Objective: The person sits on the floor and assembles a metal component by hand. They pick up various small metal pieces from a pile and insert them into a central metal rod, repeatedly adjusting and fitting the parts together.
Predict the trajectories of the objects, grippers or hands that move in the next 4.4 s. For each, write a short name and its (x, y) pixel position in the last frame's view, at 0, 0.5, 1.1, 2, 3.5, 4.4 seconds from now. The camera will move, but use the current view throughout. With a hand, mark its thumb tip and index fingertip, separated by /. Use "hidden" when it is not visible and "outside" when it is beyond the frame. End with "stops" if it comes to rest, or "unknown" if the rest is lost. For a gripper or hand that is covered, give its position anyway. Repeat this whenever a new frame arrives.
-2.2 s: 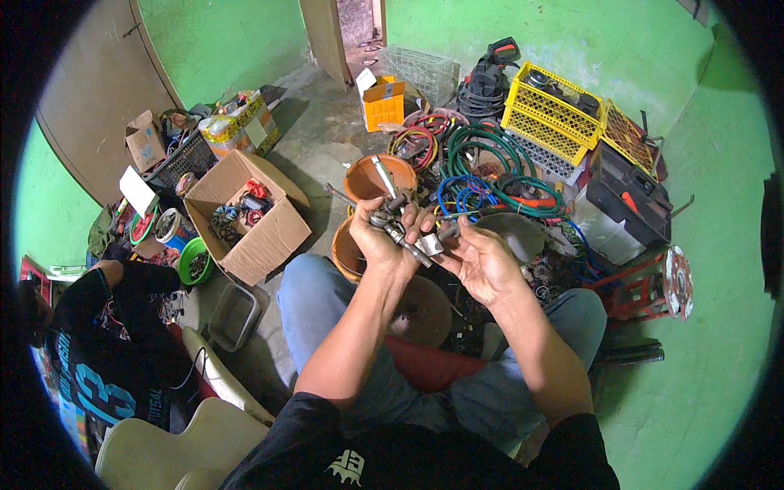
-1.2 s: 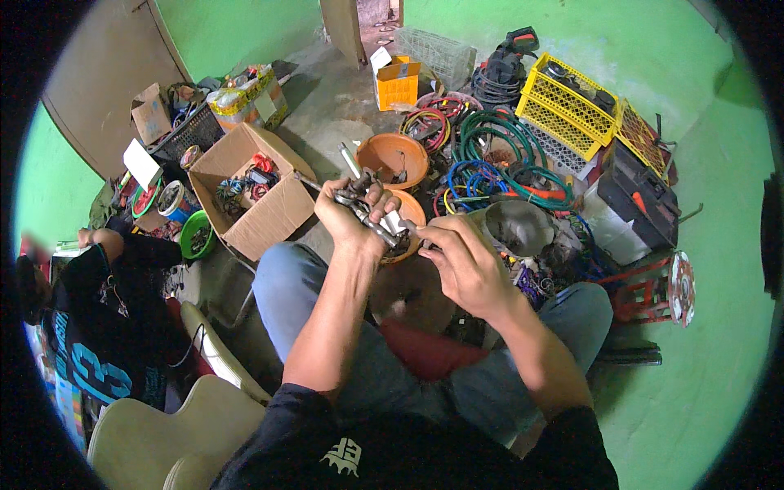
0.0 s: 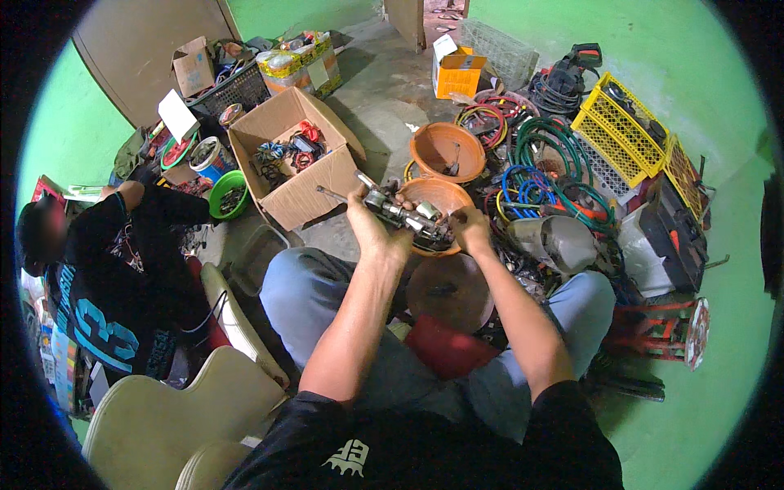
bunch of metal sockets and tool parts: (398, 209) (432, 192) (504, 190) (536, 226) (515, 208) (459, 208)
long steel rod: (365, 206) (400, 191) (479, 180) (547, 225) (578, 215) (552, 214)
left hand: (363, 188)/(388, 181) (398, 169)/(433, 167) (466, 157)/(518, 166) (539, 205)/(564, 214) (497, 162)/(536, 195) (446, 169)/(475, 185)
right hand: (450, 217)/(455, 214) (490, 183)/(488, 181) (537, 218)/(540, 204) (546, 215)/(553, 211) (599, 210)/(579, 205) (558, 197)/(544, 190)

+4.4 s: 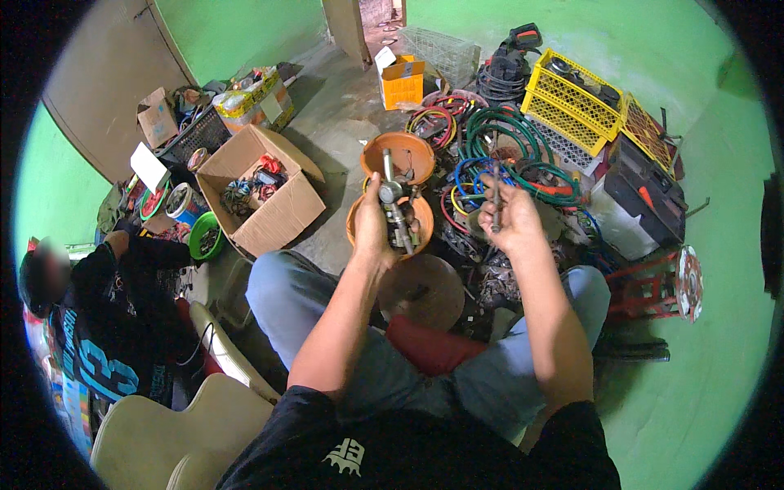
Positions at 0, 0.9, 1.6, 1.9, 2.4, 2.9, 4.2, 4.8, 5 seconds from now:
bunch of metal sockets and tool parts: (394, 208) (348, 226) (418, 216) (438, 216) (426, 212) (414, 200) (438, 214) (460, 213) (458, 208)
small thin silver bit: hidden hidden hidden hidden hidden (428, 227) (531, 197) hidden hidden
left hand: (375, 175)/(406, 184) (328, 198)/(355, 202) (404, 178)/(435, 184) (422, 176)/(458, 181) (405, 185)/(427, 186) (390, 182)/(415, 172) (418, 193)/(431, 185) (434, 190)/(452, 186) (433, 184)/(447, 185)
right hand: (498, 178)/(485, 174) (404, 205)/(402, 208) (445, 209)/(440, 187) (466, 213)/(463, 192) (450, 216)/(445, 199) (432, 234)/(438, 212) (533, 203)/(537, 194) (482, 252)/(482, 232) (470, 249)/(478, 227)

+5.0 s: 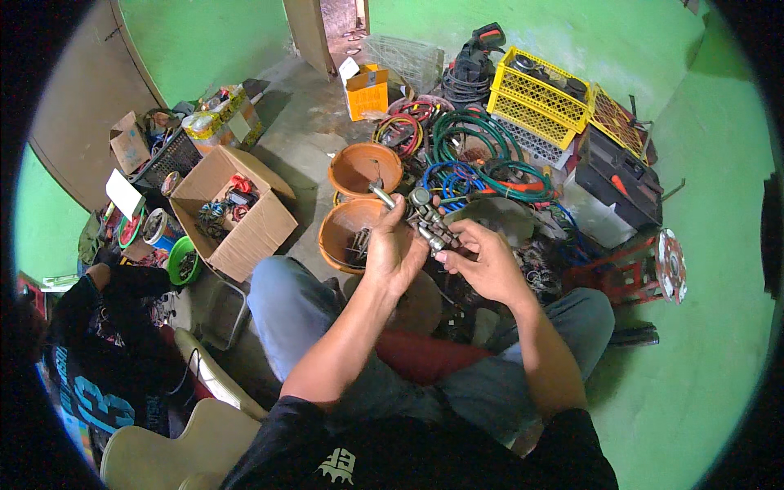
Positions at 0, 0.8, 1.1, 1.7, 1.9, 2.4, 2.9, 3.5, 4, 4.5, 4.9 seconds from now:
bunch of metal sockets and tool parts: (424, 217) (378, 207) (390, 207) (394, 208) (395, 215) (387, 215) (415, 234) (425, 230) (419, 228) (419, 230) (412, 224)
small silver socket: hidden hidden (409, 240) (413, 236) (422, 242) (462, 261) (502, 221) hidden hidden hidden hidden
left hand: (398, 195)/(412, 194) (339, 189)/(363, 179) (358, 183)/(371, 176) (362, 184)/(368, 173) (365, 180)/(379, 176) (364, 178)/(387, 184) (386, 199)/(405, 204) (386, 194)/(416, 194) (395, 197)/(418, 186) (385, 196)/(410, 184) (377, 193)/(402, 181)
right hand: (439, 257)/(446, 234) (403, 234)/(407, 216) (416, 229)/(419, 221) (418, 234)/(419, 222) (423, 241)/(423, 237) (456, 260)/(455, 263) (504, 220)/(510, 214) (469, 213)/(468, 204) (423, 227)/(426, 213) (447, 202)/(450, 183) (454, 199)/(460, 183)

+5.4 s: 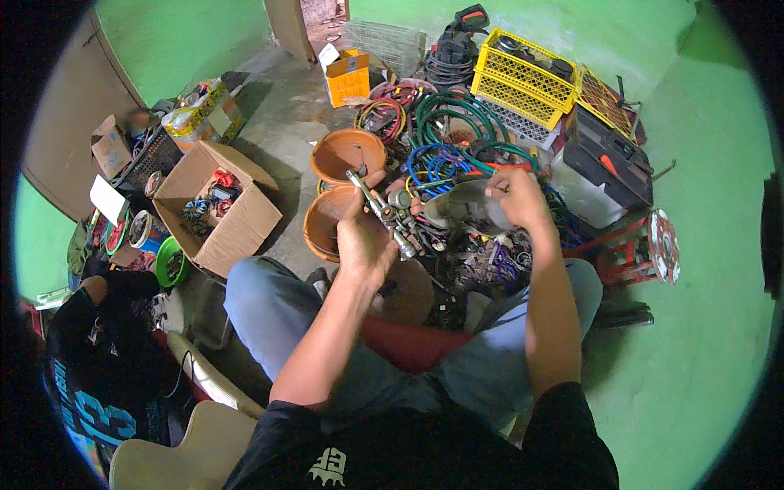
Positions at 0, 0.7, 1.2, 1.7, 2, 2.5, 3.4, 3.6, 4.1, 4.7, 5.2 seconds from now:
bunch of metal sockets and tool parts: (393, 216) (409, 217) (399, 211) (391, 203) (384, 200) (328, 213) (367, 237) (375, 235) (389, 228) (393, 222) (398, 224)
left hand: (357, 186)/(384, 174) (376, 185)/(400, 177) (359, 185)/(385, 172) (357, 184)/(379, 170) (345, 180)/(363, 166) (285, 197)/(299, 182) (329, 207)/(356, 203) (334, 204)/(367, 200) (346, 196)/(376, 192) (352, 195)/(382, 187) (364, 195)/(393, 189)
right hand: (489, 192)/(492, 187) (452, 189)/(450, 181) (421, 230)/(420, 210) (409, 231)/(415, 221) (413, 229)/(417, 223) (418, 221)/(418, 212) (481, 201)/(488, 199) (475, 188)/(481, 185) (430, 223)/(429, 214) (410, 236)/(403, 213) (417, 221)/(417, 213)

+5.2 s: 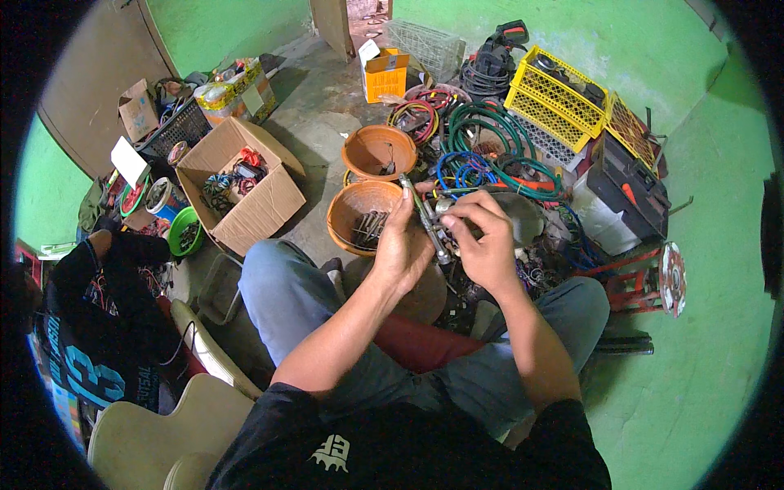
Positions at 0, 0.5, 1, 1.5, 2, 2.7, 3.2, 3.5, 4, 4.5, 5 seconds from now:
bunch of metal sockets and tool parts: (431, 222) (398, 209) (402, 216) (429, 222) (435, 225) (428, 222) (427, 218) (426, 218) (411, 213) (393, 212) (415, 222)
small shiny metal fitting: hidden hidden hidden hidden (440, 217) (466, 200) (468, 188) (468, 195) (470, 203) (445, 257) hidden
left hand: (402, 189)/(430, 187) (358, 181)/(385, 170) (364, 185)/(391, 178) (403, 186)/(432, 181) (415, 190)/(440, 187) (399, 184)/(424, 183) (397, 183)/(424, 182) (395, 182)/(421, 180) (376, 183)/(401, 175) (356, 183)/(380, 175) (380, 187)/(406, 188)
right hand: (449, 221)/(450, 213) (451, 241)/(452, 237) (449, 251)/(452, 248) (454, 220)/(452, 200) (441, 224)/(443, 212) (470, 206)/(472, 191) (478, 202)/(485, 195) (479, 204)/(485, 196) (476, 209)/(481, 205) (452, 259)/(452, 253) (513, 217)/(516, 211)

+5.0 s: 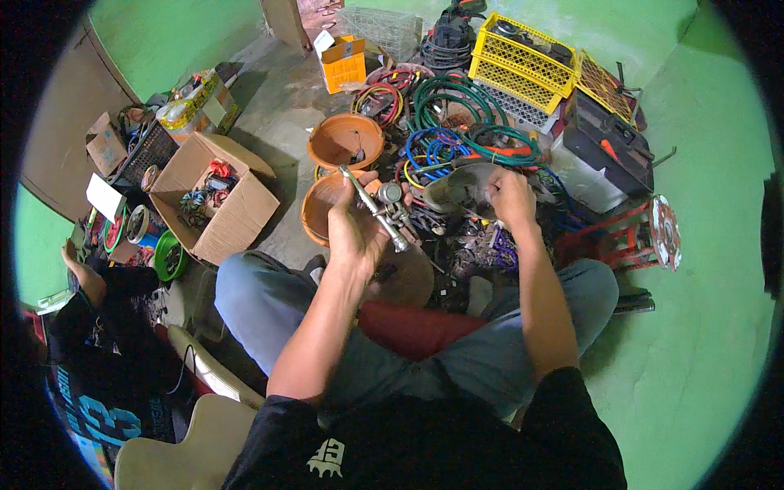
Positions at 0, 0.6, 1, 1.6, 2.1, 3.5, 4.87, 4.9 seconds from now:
bunch of metal sockets and tool parts: (385, 209) (394, 220) (400, 228) (408, 233) (404, 233) (339, 236) (348, 242) (348, 243)
flat dark metal piece: hidden hidden hidden hidden (433, 211) (416, 220) hidden hidden
left hand: (344, 179)/(371, 175) (361, 176)/(402, 176) (370, 174)/(418, 176) (389, 176)/(432, 185) (387, 176)/(424, 199) (305, 192)/(332, 202) (318, 194)/(349, 205) (320, 194)/(351, 205)
right hand: (490, 188)/(492, 182) (454, 197)/(450, 185) (440, 209)/(433, 192) (433, 215)/(429, 206) (440, 197)/(433, 203) (422, 232)/(424, 213) (395, 236)/(397, 233) (392, 227)/(395, 223)

